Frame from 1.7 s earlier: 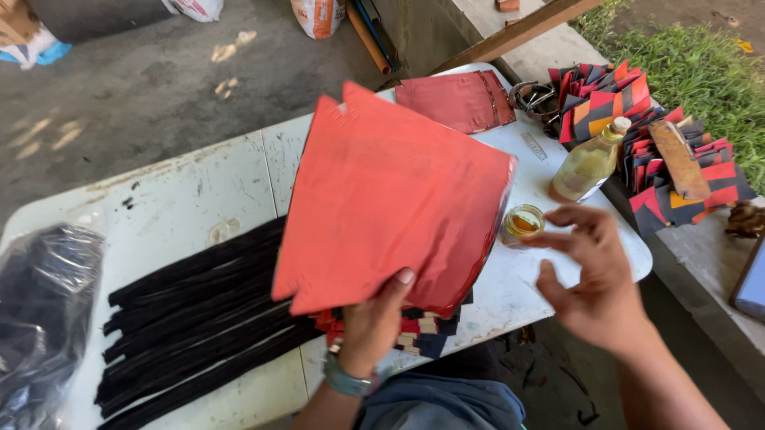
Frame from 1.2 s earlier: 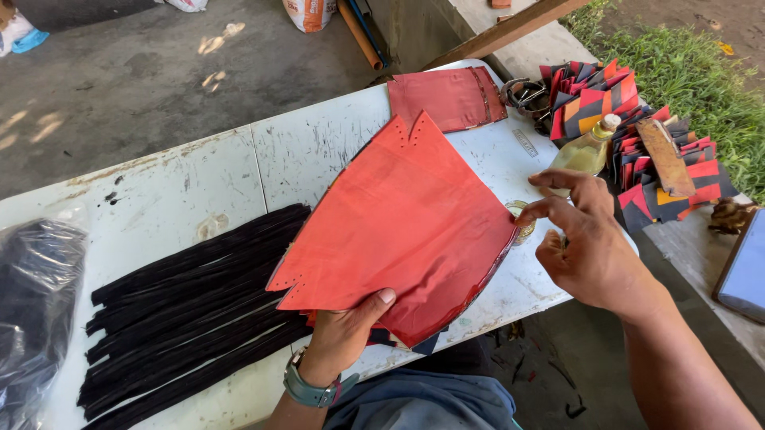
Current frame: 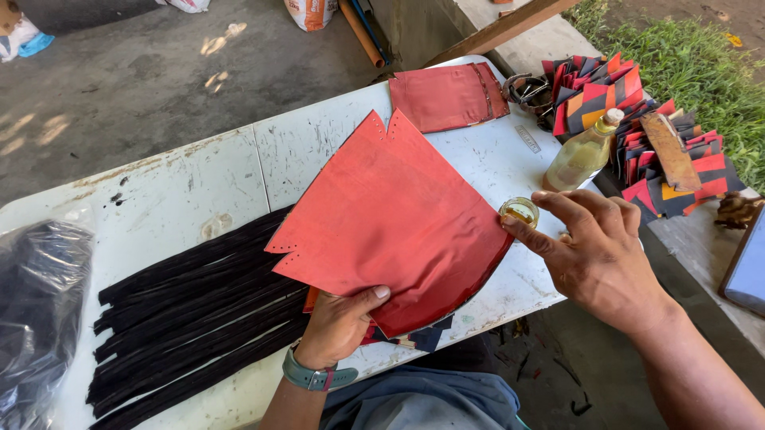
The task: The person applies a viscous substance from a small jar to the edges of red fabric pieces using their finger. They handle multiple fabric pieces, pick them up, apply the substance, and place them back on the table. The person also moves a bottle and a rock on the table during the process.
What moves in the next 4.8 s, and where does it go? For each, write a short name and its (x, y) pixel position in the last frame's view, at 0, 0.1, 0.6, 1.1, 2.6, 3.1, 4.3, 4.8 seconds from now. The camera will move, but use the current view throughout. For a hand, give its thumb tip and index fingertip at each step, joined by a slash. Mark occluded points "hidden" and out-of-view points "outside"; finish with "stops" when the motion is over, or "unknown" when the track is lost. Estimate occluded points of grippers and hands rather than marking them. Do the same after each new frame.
red fabric piece with patchwork front: (392, 227) (392, 229) (382, 219) (413, 81) (427, 96) (433, 93) stops
red fabric piece with patchwork front: hidden hidden hidden (416, 242) (416, 242) (416, 242) (372, 274) (377, 262)
left hand: (382, 292)/(374, 255) (381, 292)/(374, 256) (379, 279)/(370, 242) (448, 112)/(433, 104) (431, 118)/(427, 125) (379, 215)/(378, 204) (380, 307)/(379, 290) (396, 312)/(385, 284)
right hand: (554, 245)/(505, 225) (558, 239)/(510, 219) (564, 242)/(536, 211) (505, 271)/(518, 231) (487, 280)/(499, 239) (457, 282)/(427, 230) (510, 248)/(512, 212) (505, 249)/(504, 218)

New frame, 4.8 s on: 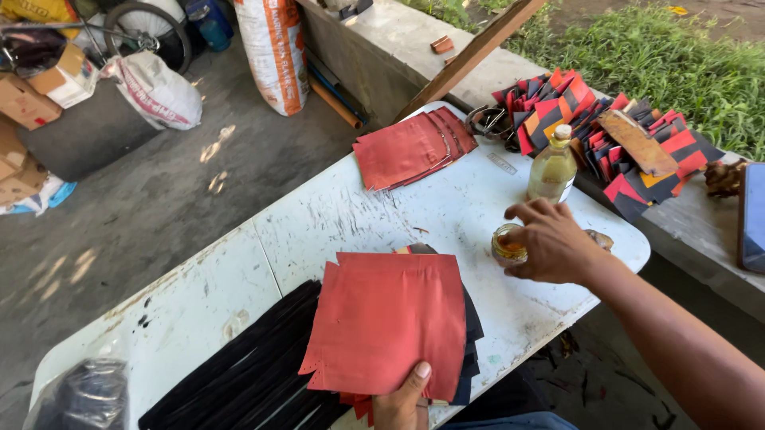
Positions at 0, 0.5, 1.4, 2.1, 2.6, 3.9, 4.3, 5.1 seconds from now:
red fabric piece with patchwork front: (387, 322) (386, 302) (387, 286) (366, 272) (367, 268) (362, 262) (369, 259) (361, 259)
left hand: (423, 366)/(406, 340) (422, 349)/(406, 324) (430, 341)/(427, 329) (420, 327)/(413, 309) (423, 322)/(416, 307) (422, 298)/(424, 298) (428, 297)/(431, 310) (431, 295)/(429, 287)
right hand: (509, 275)/(500, 245) (532, 290)/(512, 247) (522, 301)/(487, 227) (505, 320)/(463, 265) (504, 312)/(462, 265) (529, 263)/(519, 239) (520, 270)/(510, 241) (514, 339)/(459, 292)

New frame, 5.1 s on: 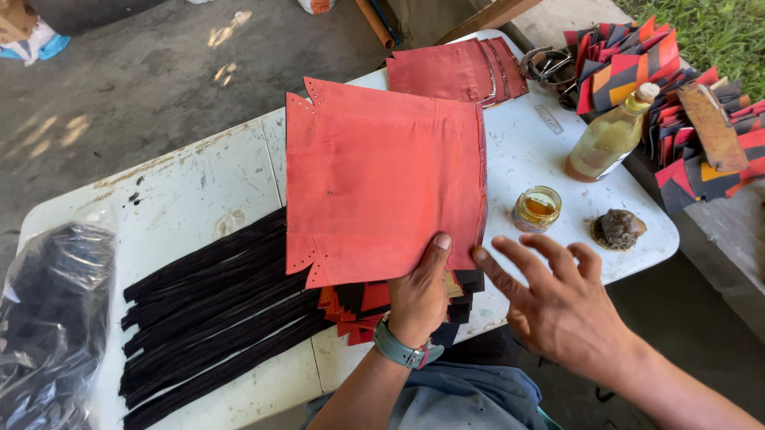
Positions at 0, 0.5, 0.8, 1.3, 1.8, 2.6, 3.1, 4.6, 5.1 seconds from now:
red fabric piece with patchwork front: (385, 185) (378, 208) (383, 232) (377, 197) (379, 188) (410, 194) (407, 217) (385, 124) (425, 72)
left hand: (444, 240)/(443, 232) (421, 244)/(408, 228) (393, 258)/(401, 244) (438, 262)/(437, 250) (452, 252)/(459, 243) (419, 268)/(411, 254) (404, 285)/(397, 263) (402, 164)/(401, 162) (449, 89)/(434, 84)
right hand: (517, 301)/(477, 244) (556, 237)/(549, 196) (533, 237)/(536, 209) (565, 267)/(561, 233) (526, 319)/(499, 268) (551, 233)/(547, 206) (568, 269)/(539, 210) (543, 255)/(556, 214) (523, 262)/(544, 218)

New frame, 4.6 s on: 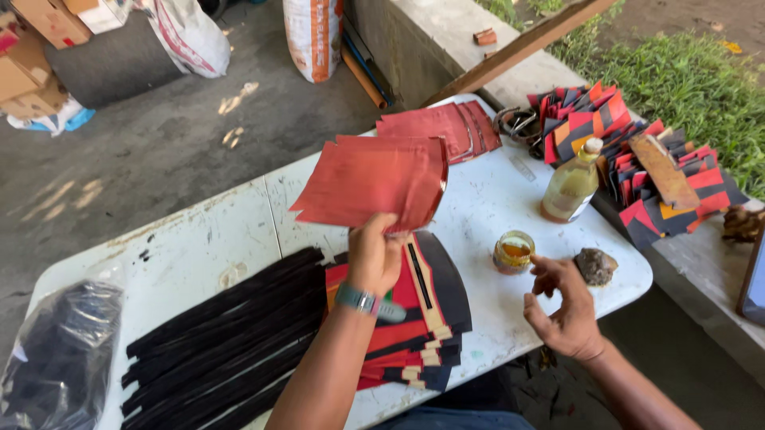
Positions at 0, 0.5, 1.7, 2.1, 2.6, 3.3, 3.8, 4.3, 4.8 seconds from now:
red fabric piece with patchwork front: (373, 183) (408, 137) (407, 142) (411, 144) stops
red fabric piece with patchwork front: (406, 296) (406, 296) (406, 296) (406, 296) (406, 296) (381, 293) (390, 293) (395, 309) (381, 311)
left hand: (391, 216)/(391, 215) (432, 148)/(419, 144) (427, 167)/(389, 174) (432, 167)/(403, 176) (383, 186)/(380, 187) (422, 361)/(425, 355) (440, 362)/(439, 345) (418, 360)/(407, 321) (392, 326)/(385, 294)
right hand: (529, 297)/(535, 257) (512, 305)/(527, 261) (501, 317)/(509, 279) (502, 316)/(509, 279) (449, 333)/(438, 269) (434, 290)/(412, 237) (438, 270)/(414, 231) (481, 269)/(474, 210) (510, 275)/(513, 247)

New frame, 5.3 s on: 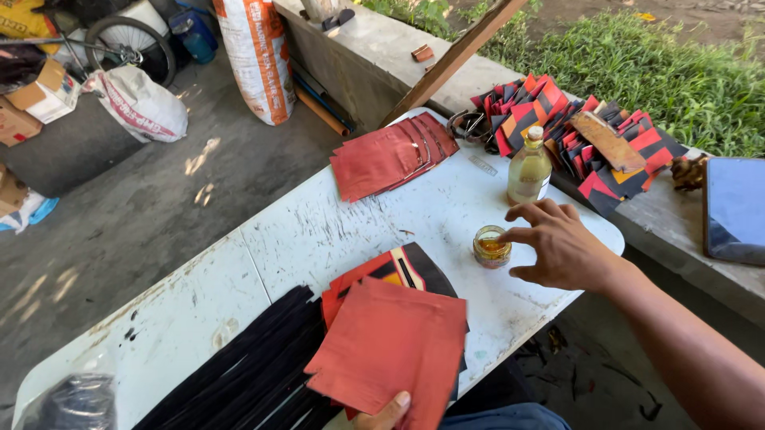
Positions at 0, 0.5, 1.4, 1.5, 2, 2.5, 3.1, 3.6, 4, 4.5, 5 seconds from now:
red fabric piece with patchwork front: (390, 354) (368, 305) (348, 300) (347, 297) (350, 298) (349, 282) (370, 273) (347, 273) (326, 269) (322, 270) (329, 270)
left hand: (405, 394)/(405, 356) (412, 368)/(410, 348) (397, 356)/(384, 331) (396, 353)/(381, 328) (390, 341)/(374, 312) (401, 329)/(379, 303) (421, 334)/(408, 311) (412, 322)/(402, 306) (403, 307)/(401, 297) (397, 296)/(390, 287) (404, 293)/(398, 282)
right hand: (512, 276)/(495, 240) (537, 311)/(484, 250) (490, 321)/(445, 275) (486, 321)/(442, 278) (512, 280)/(490, 248) (500, 277)/(490, 251) (522, 290)/(483, 222) (494, 309)/(441, 262) (485, 320)/(430, 285) (503, 306)/(473, 285) (506, 261)/(496, 244)

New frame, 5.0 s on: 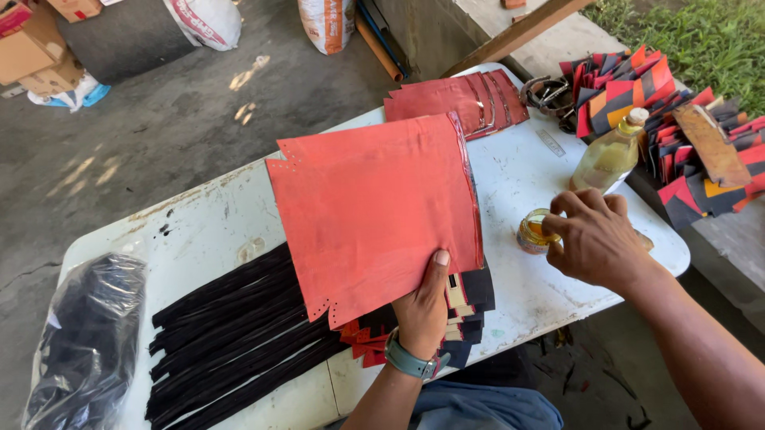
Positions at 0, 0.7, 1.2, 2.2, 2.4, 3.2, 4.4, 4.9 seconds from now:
red fabric piece with patchwork front: (377, 215) (373, 211) (381, 200) (398, 245) (399, 244) (374, 153) (413, 118) (416, 116)
left hand: (442, 256)/(436, 244) (453, 247)/(446, 238) (439, 255)/(436, 246) (404, 316)/(400, 289) (405, 317)/(402, 291) (399, 185)/(401, 184) (432, 127)/(412, 130) (443, 151)/(441, 149)
right hand: (552, 249)/(547, 229) (496, 319)/(474, 252) (525, 318)/(505, 270) (580, 252)/(557, 212) (560, 275)/(534, 238) (547, 284)/(549, 242) (516, 309)/(516, 264) (510, 291)/(518, 249)

